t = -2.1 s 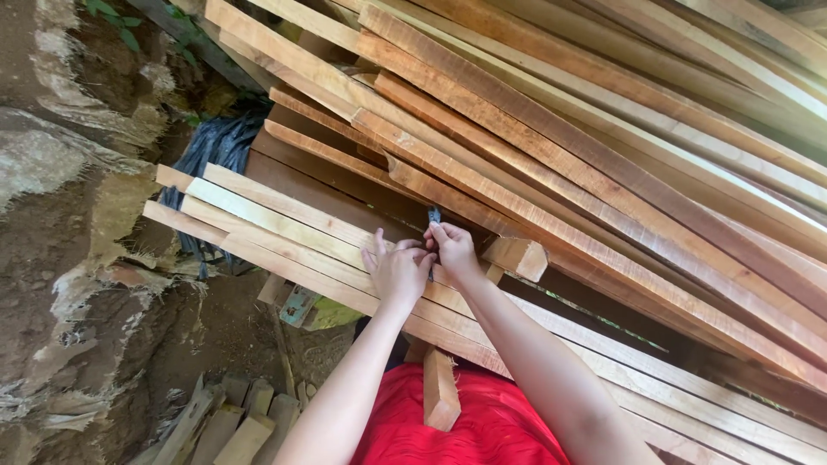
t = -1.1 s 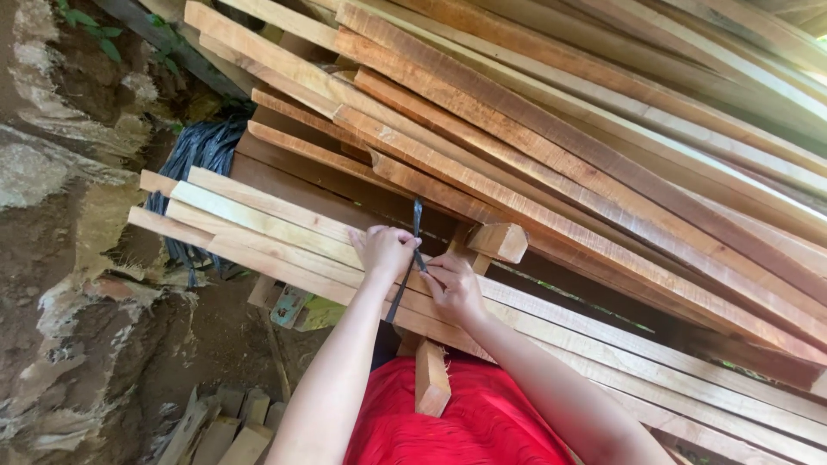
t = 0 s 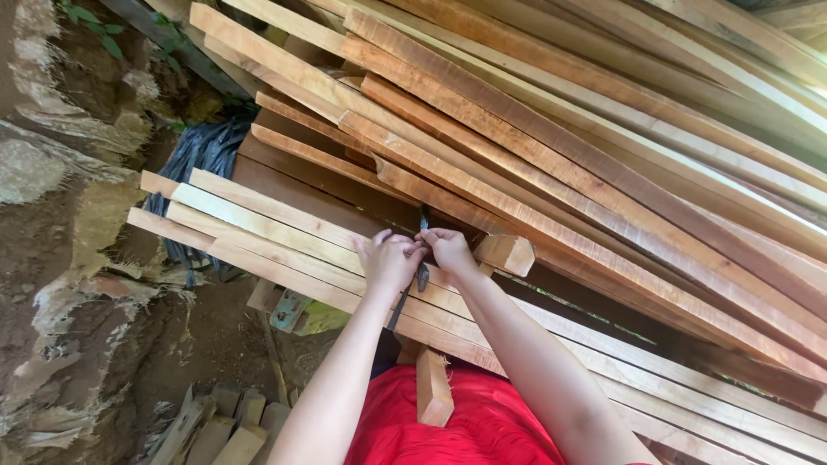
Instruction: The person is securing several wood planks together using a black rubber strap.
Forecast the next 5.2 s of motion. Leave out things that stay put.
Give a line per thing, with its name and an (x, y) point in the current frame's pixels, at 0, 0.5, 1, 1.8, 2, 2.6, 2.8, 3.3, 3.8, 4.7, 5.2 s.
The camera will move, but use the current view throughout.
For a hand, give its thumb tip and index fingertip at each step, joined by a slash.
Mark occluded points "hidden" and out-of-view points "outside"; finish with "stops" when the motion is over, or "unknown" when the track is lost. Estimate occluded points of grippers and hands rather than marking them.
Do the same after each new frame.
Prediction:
bundle of pale wood planks: (549, 359) (549, 359) (547, 363) (554, 359) (555, 362) (553, 350) (561, 344) (546, 338) (538, 349) stops
black rubber strap: (419, 262) (416, 259) (415, 282) stops
black rubber strap: hidden hidden hidden hidden hidden hidden hidden hidden hidden (247, 281) (342, 292)
left hand: (422, 250)/(417, 254) (418, 254)/(412, 254) (359, 290)/(362, 290) (349, 290)/(372, 277) (351, 291)/(368, 281) (368, 269)/(328, 252) (374, 274)/(355, 246) (370, 310)/(364, 271) (207, 269)/(202, 247) (225, 272)/(219, 244) (196, 280)/(176, 255)
right hand: (424, 231)/(417, 238) (419, 217)/(412, 226) (391, 266)/(412, 273) (392, 262)/(422, 262) (391, 259)/(427, 260) (390, 276)/(399, 230) (392, 273)/(401, 227) (396, 264)/(414, 237) (228, 283)/(245, 265) (248, 275)/(258, 279) (356, 306)/(361, 296)

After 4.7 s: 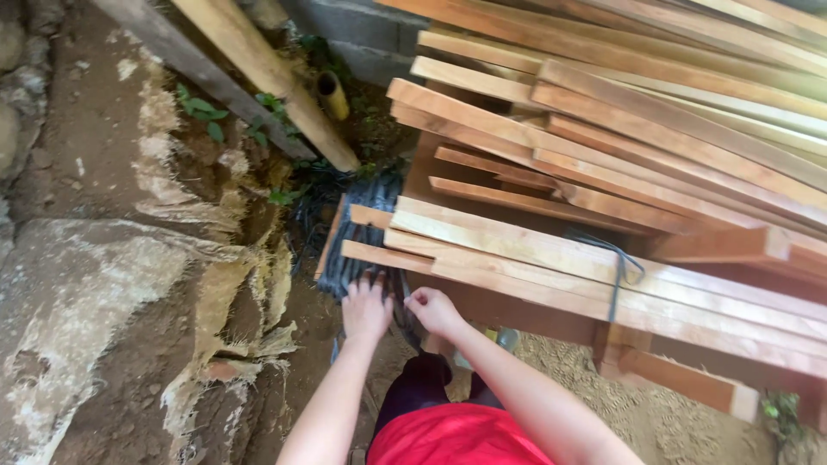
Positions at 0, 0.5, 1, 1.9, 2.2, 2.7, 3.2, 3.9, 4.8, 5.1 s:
black rubber strap: (406, 304) (531, 296) (602, 276) (636, 308) (686, 329) (754, 348) (768, 369) (770, 371) (768, 371) (739, 346)
left hand: (391, 297)/(380, 272) (384, 304)/(363, 284) (563, 336)/(553, 286) (567, 306)/(537, 268) (699, 315)/(669, 277) (753, 337)/(720, 303) (750, 339)/(720, 305) (764, 336)/(742, 307) (765, 375)/(760, 324) (773, 350)/(755, 343)
right hand: (408, 298)/(413, 301) (552, 306)/(546, 298) (660, 323)/(661, 324) (680, 343)/(675, 319) (708, 380)/(687, 382) (746, 363)/(732, 384) (749, 358)/(720, 369) (744, 356)/(722, 368) (752, 368)/(718, 379) (736, 383)/(720, 376)

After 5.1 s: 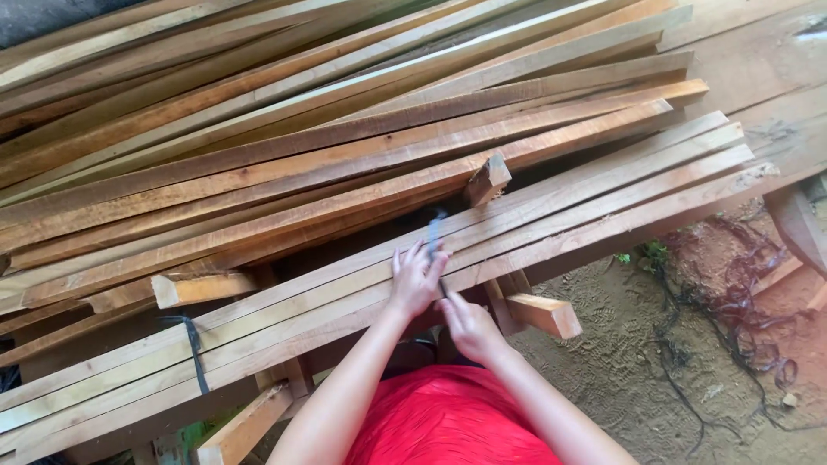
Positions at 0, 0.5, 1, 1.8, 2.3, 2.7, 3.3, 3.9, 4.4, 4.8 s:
black rubber strap: (437, 265) (460, 254) (456, 333) hidden hidden hidden (422, 223) (422, 199) (423, 202) (456, 239)
left hand: (445, 257)/(447, 252) (451, 298)/(449, 280) (397, 261)/(389, 249) (413, 232)/(409, 242) (423, 242)/(418, 243) (433, 229)/(422, 233) (427, 226)/(429, 222) (417, 179)/(426, 175) (425, 177)/(431, 171) (479, 261)/(475, 243)
right hand: (445, 304)/(442, 302) (462, 248)/(449, 248) (470, 334)/(469, 344) (437, 311)/(434, 298) (434, 316)/(432, 308) (431, 313)/(440, 296) (438, 310)/(437, 312) (448, 301)/(442, 295) (456, 296)/(461, 280) (434, 255)/(438, 241)

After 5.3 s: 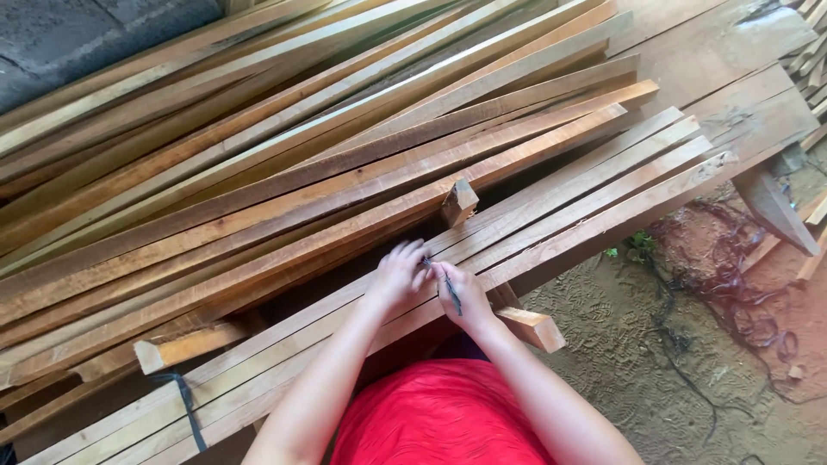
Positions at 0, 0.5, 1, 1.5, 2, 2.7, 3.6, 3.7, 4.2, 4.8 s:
black rubber strap: (446, 282) (436, 254) (443, 285) (439, 261) (450, 274) (445, 254) (406, 233) (407, 232) (406, 245) (420, 215)
left hand: (420, 269)/(421, 244) (420, 251)/(418, 258) (450, 294)/(456, 308) (440, 268)/(438, 288) (418, 245)/(428, 239) (421, 244)/(431, 248) (413, 240)/(409, 259) (414, 241)/(410, 259) (413, 252)/(414, 264) (428, 222)/(438, 230)
right hand: (437, 267)/(433, 274) (448, 308)/(449, 262) (460, 280)/(457, 270) (439, 303)/(433, 283) (454, 306)/(446, 305) (447, 272)/(438, 272) (450, 284)/(441, 295) (451, 284)/(442, 297) (455, 305)/(448, 336) (472, 308)/(468, 310)

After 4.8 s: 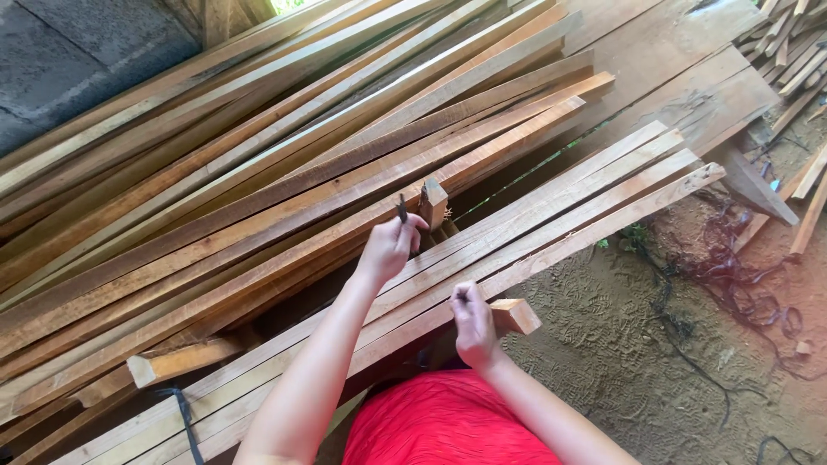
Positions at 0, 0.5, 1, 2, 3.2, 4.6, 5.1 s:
black rubber strap: (403, 212) (447, 256) (442, 272) (423, 240) (409, 236) (404, 253) (405, 253)
left hand: (412, 217)/(422, 226) (459, 271)/(469, 280) (429, 245)/(439, 247) (411, 251)/(421, 261) (406, 250)/(406, 245) (416, 260)/(414, 266) (413, 259)/(412, 267)
right hand: (458, 299)/(454, 302) (464, 254)/(452, 247) (461, 310)/(454, 314) (420, 238)/(411, 242) (421, 254)/(417, 250) (417, 248)/(419, 255) (417, 270)/(422, 266)

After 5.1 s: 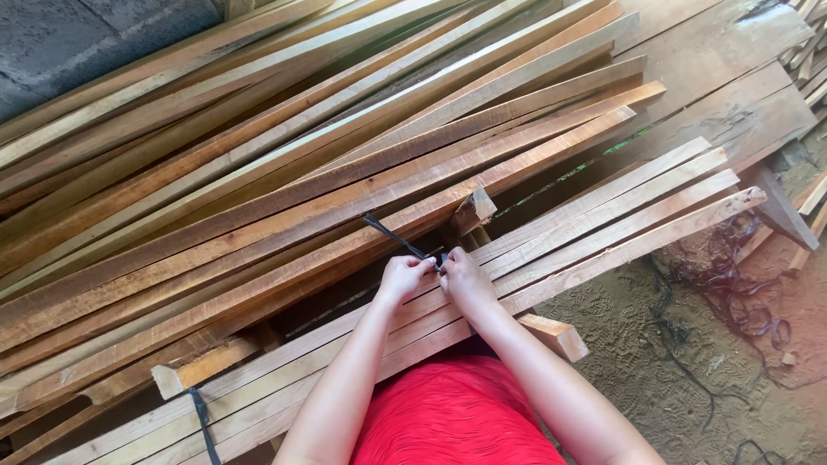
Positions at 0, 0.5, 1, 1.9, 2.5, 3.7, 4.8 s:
bundle of pale wood planks: (372, 344) (372, 344) (372, 344) (398, 324) (393, 318) (404, 340) (379, 339)
black rubber strap: (426, 256) (421, 259) (425, 265) (435, 270) (428, 259) (426, 259) (434, 281)
left hand: (433, 261)/(430, 269) (426, 261)/(428, 269) (420, 252)/(426, 263) (420, 248)/(426, 254) (423, 261)/(422, 270) stops
right hand: (441, 275)/(445, 271) (433, 275)/(431, 256) (437, 277)/(434, 276) (450, 288)/(446, 285) (444, 288)/(443, 281) (446, 294)/(444, 289) (445, 295)/(443, 288)

